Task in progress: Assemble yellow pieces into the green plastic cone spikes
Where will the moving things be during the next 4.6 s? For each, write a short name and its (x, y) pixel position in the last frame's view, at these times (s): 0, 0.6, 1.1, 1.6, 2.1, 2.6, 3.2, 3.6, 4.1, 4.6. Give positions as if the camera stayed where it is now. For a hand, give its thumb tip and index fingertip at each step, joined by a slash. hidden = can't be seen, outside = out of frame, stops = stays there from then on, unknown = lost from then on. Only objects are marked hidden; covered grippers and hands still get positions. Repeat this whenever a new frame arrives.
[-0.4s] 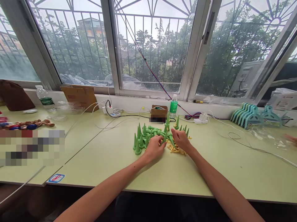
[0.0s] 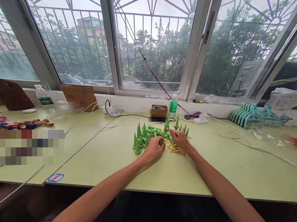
left hand: (163, 144)/(162, 146) (165, 142)/(162, 138) (168, 149)/(171, 147) (166, 148)/(169, 149) (166, 148)/(168, 150) (168, 149)/(169, 149) (166, 139)/(166, 138) stops
right hand: (170, 130)/(177, 138) (170, 130)/(174, 138) (171, 129)/(172, 138) (172, 128)/(172, 136) (172, 129)/(172, 137) (171, 129)/(172, 137) (169, 132)/(173, 141) (166, 135)/(169, 143) (165, 136)/(167, 141) (167, 134)/(167, 138)

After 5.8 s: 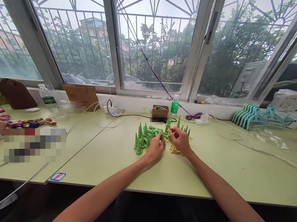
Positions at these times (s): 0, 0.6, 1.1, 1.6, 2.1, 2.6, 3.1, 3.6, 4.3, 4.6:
green plastic cone spike: (162, 138) (159, 133) stops
small yellow plastic piece: (169, 131) (167, 135) (166, 135) stops
left hand: (165, 140)/(165, 142) (163, 135)/(162, 134) stops
right hand: (170, 131)/(169, 132) (170, 133)/(170, 135) (168, 134)/(168, 136) (167, 134)/(167, 137) (167, 134)/(168, 138) (167, 133)/(173, 141) (167, 133)/(169, 138) (166, 134)/(168, 140) (167, 133)/(171, 141) (167, 134)/(168, 138)

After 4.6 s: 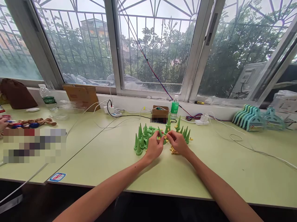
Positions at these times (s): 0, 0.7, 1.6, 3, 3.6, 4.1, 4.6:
right hand: (167, 135)/(168, 139) (167, 134)/(173, 141) (167, 134)/(173, 141) (167, 135)/(171, 141) (167, 135)/(169, 141) (167, 136)/(167, 140) (167, 135)/(173, 142)

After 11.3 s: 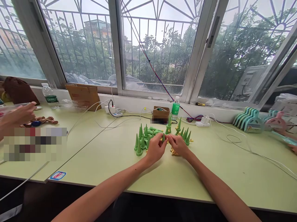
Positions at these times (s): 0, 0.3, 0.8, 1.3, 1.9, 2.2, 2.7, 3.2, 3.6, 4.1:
green plastic cone spike: (163, 138) (165, 140) (165, 141) (164, 140) (164, 141) (164, 142) (165, 143) stops
left hand: (169, 139)/(166, 142) (168, 141)/(168, 143) (167, 142)/(171, 142) (168, 140)/(168, 142) (167, 135)/(166, 138) (166, 135)/(166, 139) (166, 136)/(168, 139) (166, 135)/(168, 136) (166, 135)/(168, 137) (168, 136)/(165, 142)

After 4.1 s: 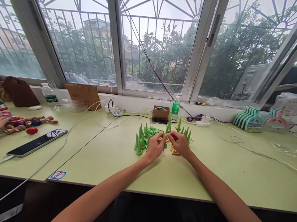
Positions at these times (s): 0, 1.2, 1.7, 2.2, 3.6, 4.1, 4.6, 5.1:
green plastic cone spike: (165, 144) (167, 135) (167, 135) (167, 136) (193, 125) (191, 125) (189, 126) (188, 127)
left hand: (168, 135)/(165, 141) (168, 137)/(170, 133) (167, 137)/(171, 135) (166, 135)/(167, 135) (166, 135)/(166, 139) stops
right hand: (168, 135)/(170, 140) (165, 141)/(168, 144) (165, 141)/(167, 145) (164, 141)/(168, 145) (188, 124)/(189, 125) (187, 125)/(188, 128) stops

